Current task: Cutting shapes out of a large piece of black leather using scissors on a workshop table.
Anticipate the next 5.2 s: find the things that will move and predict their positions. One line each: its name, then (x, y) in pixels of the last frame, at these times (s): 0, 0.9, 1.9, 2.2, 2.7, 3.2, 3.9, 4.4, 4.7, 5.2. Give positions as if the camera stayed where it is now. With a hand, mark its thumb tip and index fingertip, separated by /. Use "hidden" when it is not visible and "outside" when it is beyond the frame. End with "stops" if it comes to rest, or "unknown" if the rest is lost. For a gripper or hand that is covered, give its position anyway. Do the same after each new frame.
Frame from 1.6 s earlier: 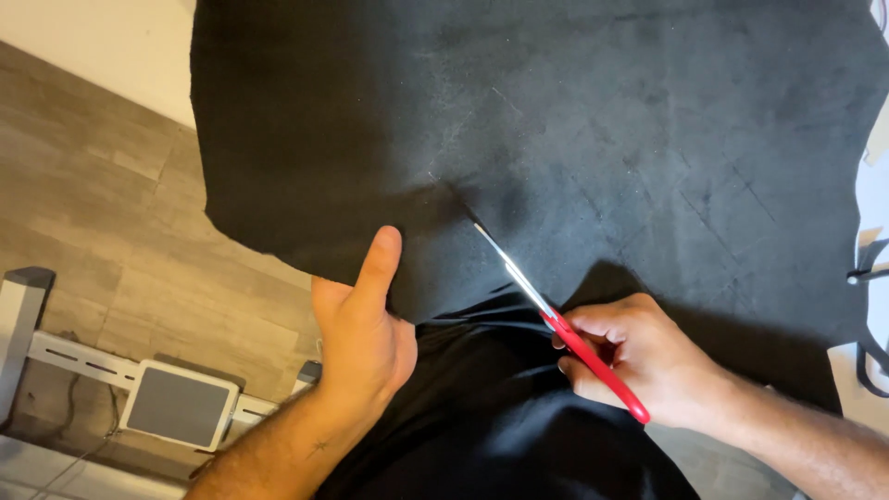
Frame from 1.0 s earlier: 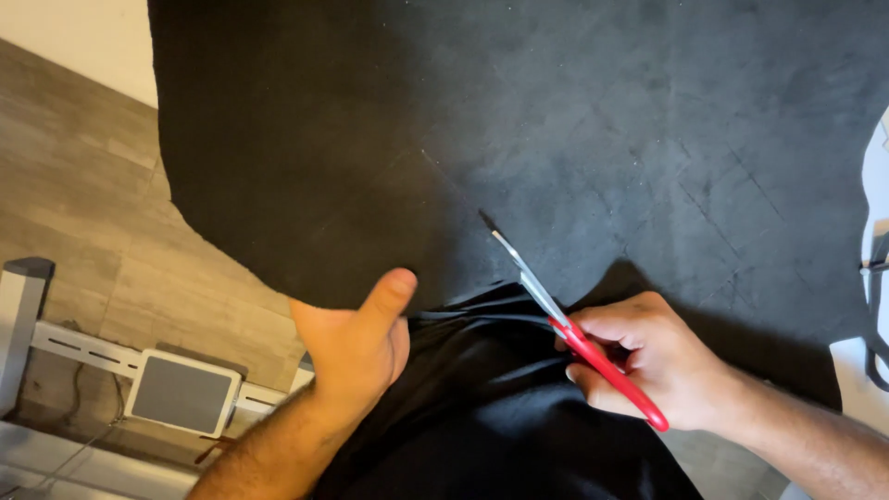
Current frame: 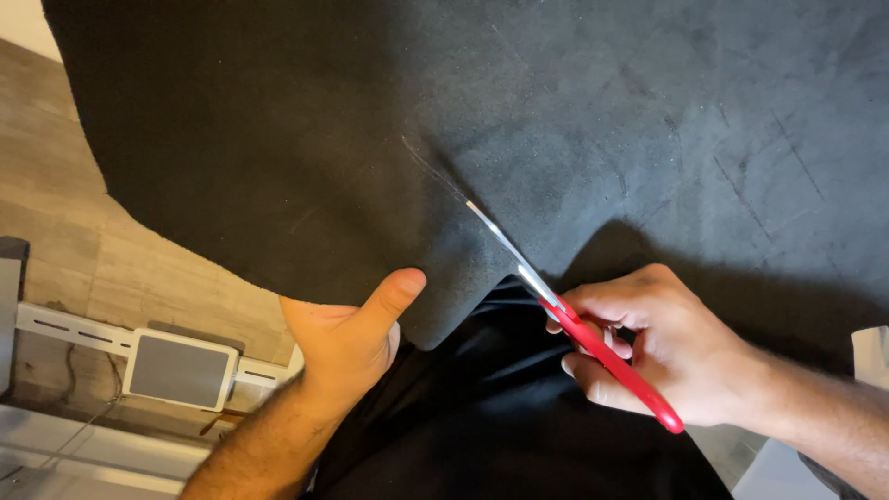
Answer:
red-handled scissors: (558, 307) (554, 309) (552, 317) (548, 305) (542, 294) (545, 298) (549, 303) (528, 275) (528, 275) (521, 268)
large black leather hide: (486, 139) (473, 146) (465, 147) (462, 143) (464, 143) (467, 146) (466, 143) (469, 131) (468, 130) (475, 124)
left hand: (415, 272)/(339, 216) (409, 269)/(344, 222) (403, 271)/(340, 222) (404, 277)/(347, 226) (408, 279)/(359, 236) (411, 281)/(359, 241) (411, 281)/(360, 233) (415, 284)/(371, 238) stops
right hand: (564, 363)/(558, 345) (560, 370)/(555, 348) (551, 368)/(549, 356) (550, 369)/(545, 351) (545, 358)/(542, 337) (549, 351)/(545, 338) (547, 354)/(543, 342) (529, 337)/(527, 325) (528, 325)/(527, 319) (520, 336)/(519, 319)

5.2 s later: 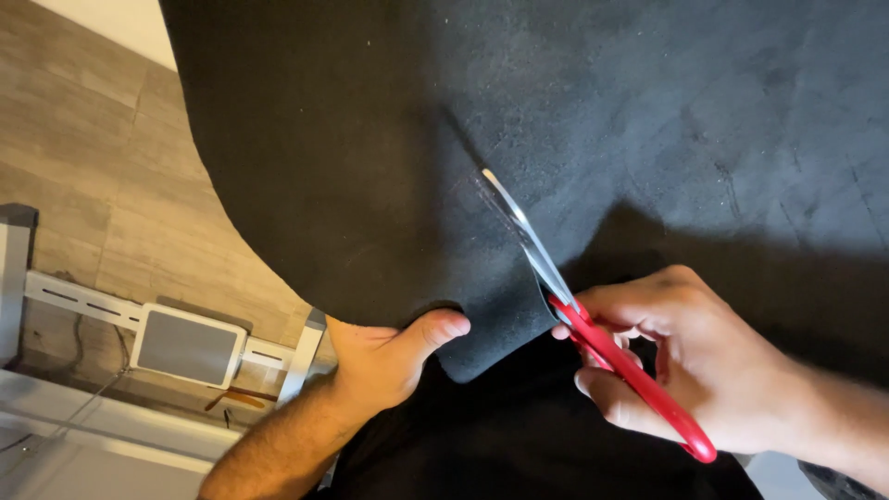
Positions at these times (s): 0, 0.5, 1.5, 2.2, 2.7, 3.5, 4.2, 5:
red-handled scissors: (575, 308) (564, 297) (550, 281) (533, 263) (669, 394) outside outside outside
large black leather hide: (535, 153) (530, 141) (548, 121) (549, 117) (575, 119) (656, 45) (685, 122) (685, 122)
left hand: (458, 313)/(415, 266) (458, 314)/(420, 264) (455, 313)/(422, 269) (458, 316)/(426, 266) (443, 304)/(388, 241) (547, 279)/(515, 227) (686, 405)/(678, 387) (726, 269)/(793, 149)
right hand: (572, 380)/(571, 361) (564, 357)/(582, 359) (550, 341)/(580, 348) (542, 328)/(572, 333) (665, 465)/(656, 427) (867, 170)/outside outside outside

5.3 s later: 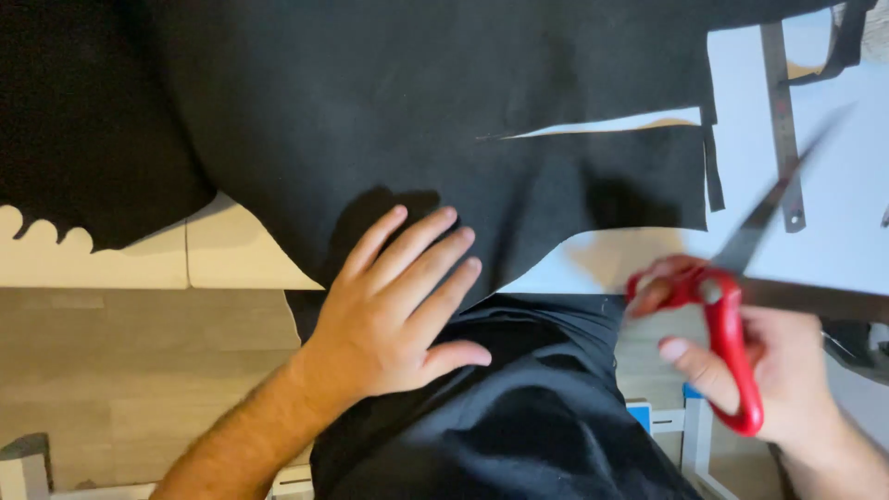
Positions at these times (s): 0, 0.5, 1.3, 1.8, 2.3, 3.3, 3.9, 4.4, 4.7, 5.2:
red-handled scissors: (714, 287) (566, 378) (508, 326) (504, 321) (498, 307) (498, 297) (497, 298) (492, 297) (494, 282) (495, 270)
left hand: (501, 345)/(476, 267) (471, 317)/(480, 293) (483, 304)/(483, 276) (477, 291)/(491, 276) (476, 296)/(488, 275) (470, 300)/(487, 282) (474, 297)/(486, 280) (463, 277)/(474, 266) (461, 280)/(474, 267) (460, 283)/(473, 270)
right hand: (663, 340)/(659, 282) (563, 432)/(550, 414) (495, 366)/(491, 371) (490, 364)/(498, 373) (486, 341)/(503, 352) (476, 324)/(507, 339) (478, 322)/(499, 346) (475, 327)/(491, 348) (476, 320)/(508, 338) (477, 308)/(506, 335)

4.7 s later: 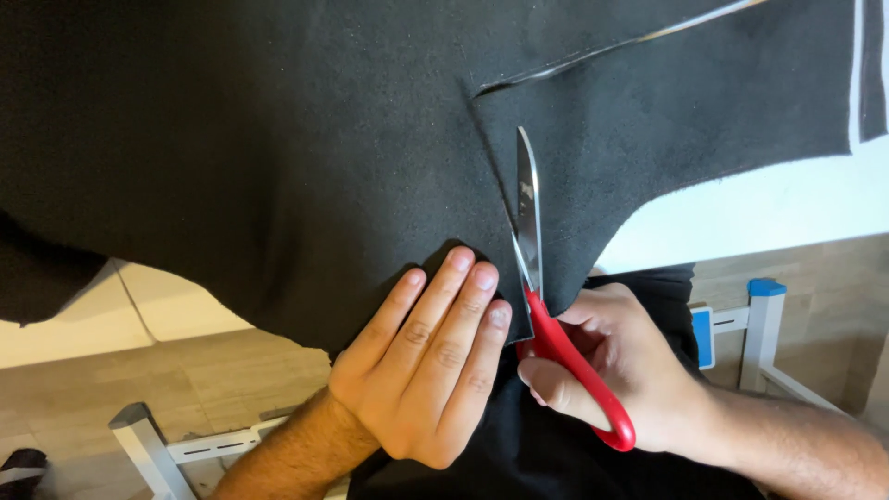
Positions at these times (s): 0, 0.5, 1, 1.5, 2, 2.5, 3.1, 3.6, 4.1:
red-handled scissors: (536, 303) (536, 294) (533, 298) (535, 302) (540, 331) (562, 348) (532, 274) (529, 275) (534, 284)
left hand: (488, 346)/(505, 306) (487, 344)/(505, 309) (484, 348)/(504, 309) (483, 340)/(501, 307) (477, 340)/(494, 313) (495, 381)/(504, 336) (468, 383)/(494, 335) (469, 377)/(492, 334) (473, 367)/(491, 333)
right hand: (517, 363)/(565, 385) (518, 361)/(562, 392) (512, 348)/(567, 374) (517, 346)/(569, 375) (535, 392)/(511, 385) (569, 423)/(558, 421) (506, 356)/(528, 364) (497, 334)/(537, 352) (507, 332)/(542, 355)

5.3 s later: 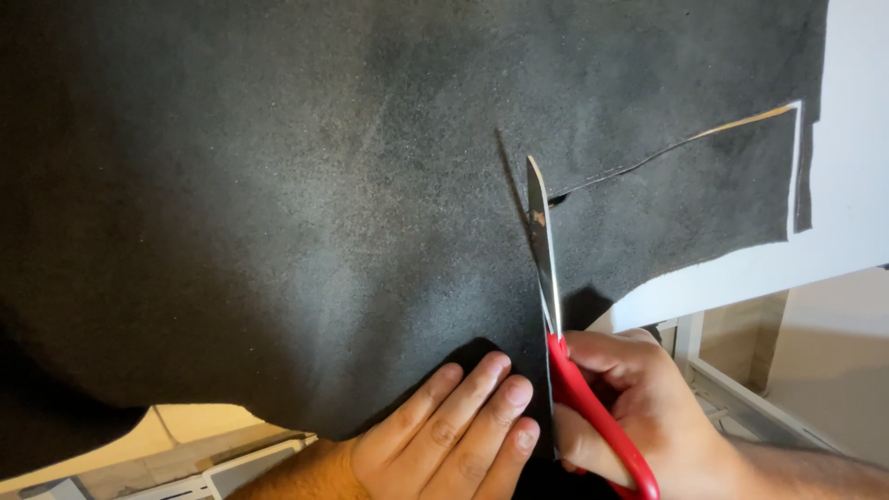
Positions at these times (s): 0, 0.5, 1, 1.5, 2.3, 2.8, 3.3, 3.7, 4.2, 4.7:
red-handled scissors: (556, 342) (561, 316) (561, 322) (639, 400) (821, 482) (808, 467) (789, 426) (779, 420) (746, 419) (747, 428)
small black leather piece: hidden hidden hidden (619, 245) (619, 245) (789, 413) (748, 404) (761, 446) (768, 469) (766, 468)
left hand: (516, 462)/(532, 428) (516, 464)/(533, 430) (516, 458)/(533, 429) (533, 450)/(542, 423) (712, 449)/(730, 411) (737, 431)/(742, 413) (704, 424)/(712, 407) (726, 456)/(725, 447) (744, 494)/(746, 482) (748, 491)/(752, 481)
right hand: (542, 402)/(584, 417) (547, 380)/(592, 402) (547, 377)/(590, 403) (647, 468)/(623, 448) outside/(793, 493) (796, 487)/(789, 469) (777, 451)/(777, 441) (789, 448)/(782, 443) (781, 447)/(754, 426) (775, 450)/(789, 447)

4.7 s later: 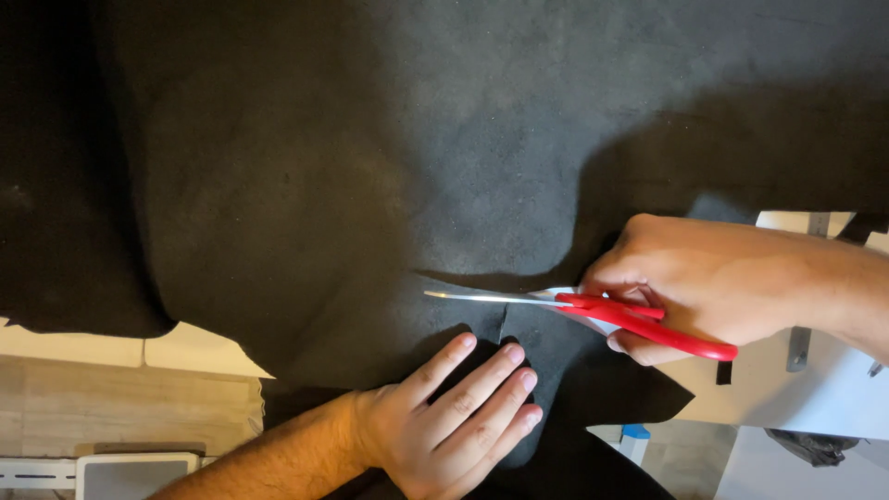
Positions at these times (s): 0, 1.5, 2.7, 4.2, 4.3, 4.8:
red-handled scissors: (572, 303) (576, 311) (573, 315) outside outside hidden
small black leather piece: (576, 375) (576, 373) (572, 371) outside hidden hidden
left hand: (524, 430)/(538, 406) (515, 446)/(531, 420) (520, 443)/(534, 416) (446, 439)/(565, 385) unknown
right hand: (621, 347)/(648, 337) (626, 360)/(636, 354) (604, 368)/(637, 351) outside outside unknown

